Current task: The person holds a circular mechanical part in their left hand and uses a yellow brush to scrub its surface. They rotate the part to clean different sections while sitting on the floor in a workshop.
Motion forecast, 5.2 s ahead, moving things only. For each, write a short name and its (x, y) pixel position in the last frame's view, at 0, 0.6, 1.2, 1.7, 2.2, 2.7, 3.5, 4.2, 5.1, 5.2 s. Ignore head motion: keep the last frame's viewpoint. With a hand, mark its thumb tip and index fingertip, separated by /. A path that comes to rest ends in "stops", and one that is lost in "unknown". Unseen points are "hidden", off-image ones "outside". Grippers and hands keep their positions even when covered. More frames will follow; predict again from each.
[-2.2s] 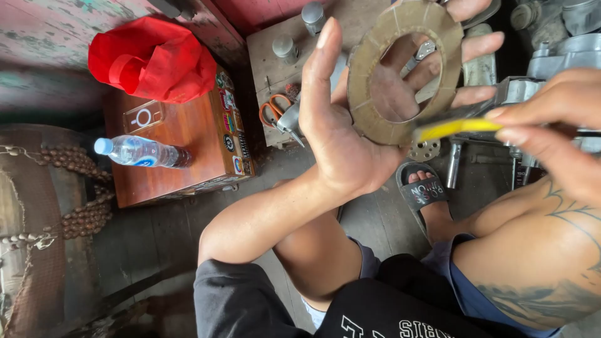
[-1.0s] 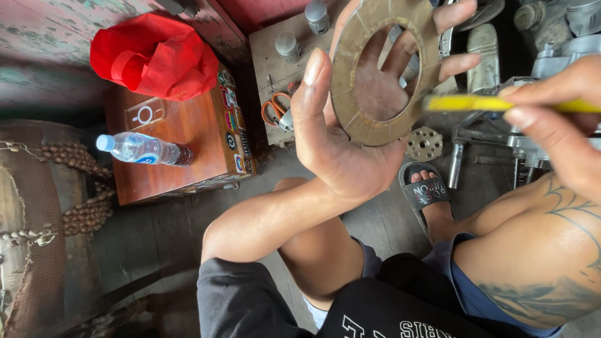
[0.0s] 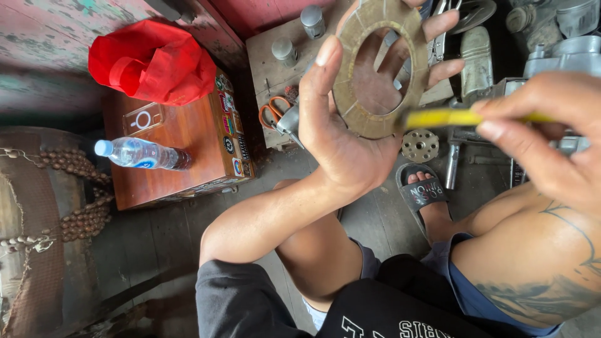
brown clutch friction ring: (380, 68) (380, 67) (347, 54) (282, 55) (299, 71) (303, 96) (327, 92) (351, 73) (357, 78) (352, 91)
yellow brush: (479, 116) (472, 115) (440, 115) (372, 112) (384, 118) (422, 104) (459, 106) hidden (477, 98) (478, 89)
left hand: (335, 48)/(393, 6) (328, 41)/outside (278, 40)/outside (216, 49)/outside (225, 75)/outside (208, 110)/(285, 31) (252, 80)/(302, 5) (282, 66)/outside (296, 72)/(332, 15) (292, 91)/(324, 27)
right hand: (482, 127)/(478, 112) (472, 116)/(466, 110) (454, 124)/(458, 128) (393, 136)/(394, 122) (400, 131)/(405, 130) (437, 111)/(437, 105) (462, 115)/(452, 97) unknown

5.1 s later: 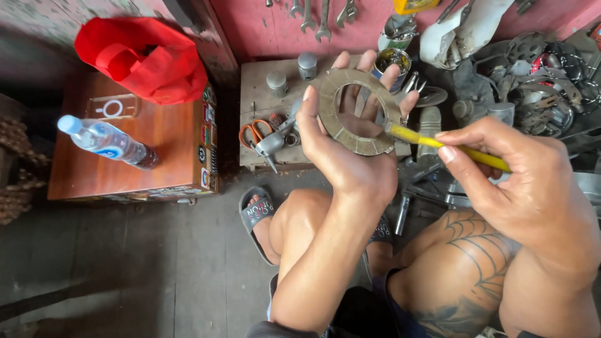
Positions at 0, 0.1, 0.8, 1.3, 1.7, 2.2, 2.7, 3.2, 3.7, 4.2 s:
brown clutch friction ring: (360, 112) (353, 121) (341, 135) (340, 140) (334, 143) (335, 147) (341, 147) (345, 146) (372, 127) (410, 70)
yellow brush: (446, 147) (447, 141) (414, 170) (415, 165) (409, 171) (409, 173) (420, 160) (428, 151) (449, 154) (471, 145)
left hand: (313, 94)/(349, 59) (305, 108)/(339, 66) (295, 129)/(335, 88) (299, 140)/(333, 90) (292, 151)/(326, 92) (299, 151)/(328, 97) (304, 146)/(335, 97) (304, 144)/(339, 97) (328, 120)/(370, 69) (367, 47)/(416, 27)
right hand: (448, 150)/(445, 140) (446, 148)/(441, 139) (417, 166)/(411, 158) (419, 169)/(412, 160) (411, 174)/(405, 167) (414, 175)/(408, 164) (425, 165)/(419, 153) (429, 162)/(424, 149) (450, 159)/(444, 151) (470, 147)/(469, 138)

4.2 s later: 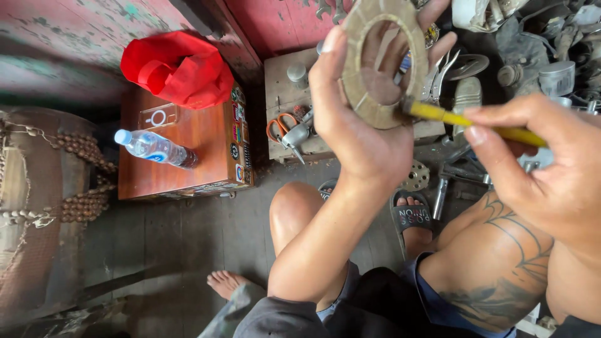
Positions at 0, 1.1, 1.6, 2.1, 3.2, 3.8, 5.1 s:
brown clutch friction ring: (383, 58) (373, 125) (350, 128) (357, 127) (381, 136) (381, 136) (404, 151)
yellow brush: (472, 123) (461, 169) (448, 164) (459, 145) (461, 157) (469, 155) (468, 150)
left hand: (338, 42)/(382, 15) (329, 127)/(380, 70) (312, 129)/(359, 75) (322, 122)/(376, 76) (347, 120)/(405, 86) (347, 120)/(403, 86) (356, 130)/(437, 95)
right hand: (471, 125)/(470, 115) (469, 172)/(463, 158) (457, 165)/(453, 151) (459, 154)/(458, 144) (459, 164)/(458, 156) (466, 163)/(460, 153) (476, 157)/(472, 140)

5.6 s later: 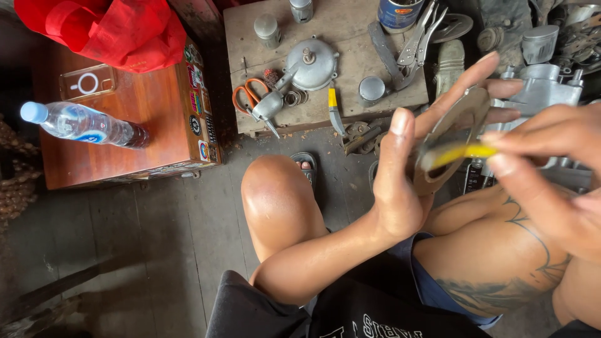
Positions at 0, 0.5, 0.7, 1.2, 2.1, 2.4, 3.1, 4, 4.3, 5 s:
brown clutch friction ring: (452, 140) (445, 140) (447, 139) (444, 136) (398, 129) (424, 138) (435, 137) (413, 127) (423, 127) (499, 141)
yellow brush: (484, 150) (500, 133) (506, 126) (481, 163) (487, 152) (449, 160) (511, 95) (476, 158) (488, 165) (588, 99)
left hand: (401, 111)/(493, 63) (386, 103)/(491, 58) (385, 100)/(494, 62) (379, 100)/(485, 62) (331, 135)/(394, 54) (358, 143)/(426, 66) (381, 124)/(429, 49) (355, 91)/(402, 74) (364, 86)/(408, 81) (461, 108)/(511, 94)

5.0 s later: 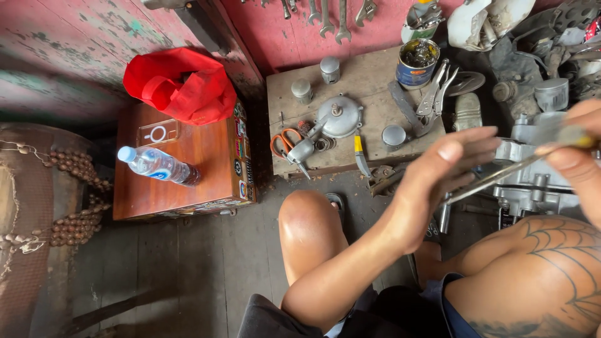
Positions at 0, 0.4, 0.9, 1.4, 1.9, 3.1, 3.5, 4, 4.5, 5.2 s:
brown clutch friction ring: (498, 175) (467, 184) (426, 162) (397, 156) (375, 159) (413, 166) (416, 166) (418, 166) (418, 163) (425, 167)
yellow brush: (578, 141) (514, 135) (500, 157) (482, 169) (456, 204) (453, 194) (454, 194) (450, 196) (468, 176) (459, 193)
left hand: (450, 145)/(494, 135) (463, 147)/(515, 147) (389, 125)/(448, 95) (353, 137)/(400, 91) (337, 153)/(372, 92) (382, 144)/(432, 104) (383, 142)/(434, 105) (383, 141)/(436, 105) (383, 140)/(436, 104) (389, 143)/(443, 108)
right hand: (554, 152)/(563, 122) (495, 153)/(494, 124) (509, 155)/(497, 142) (488, 176)/(473, 166) (465, 205)/(450, 194) (465, 189)/(450, 182) (465, 191)/(447, 182) (460, 192)/(454, 181) (469, 180)/(463, 170) (466, 195)/(461, 182)

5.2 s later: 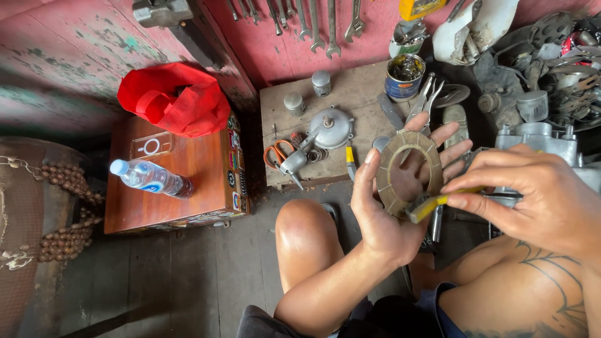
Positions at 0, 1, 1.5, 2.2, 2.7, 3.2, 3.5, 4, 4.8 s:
yellow brush: (444, 199) (446, 191) (444, 193) (442, 194) (439, 197) (450, 182) (449, 181) (443, 190) (440, 195)
left hand: (374, 152)/(426, 118) (367, 151)/(417, 114) (365, 151)/(416, 113) (359, 153)/(411, 112) (357, 154)/(408, 115) (361, 153)/(411, 113) (366, 152)/(416, 113) (367, 152)/(419, 115) (359, 155)/(411, 113)

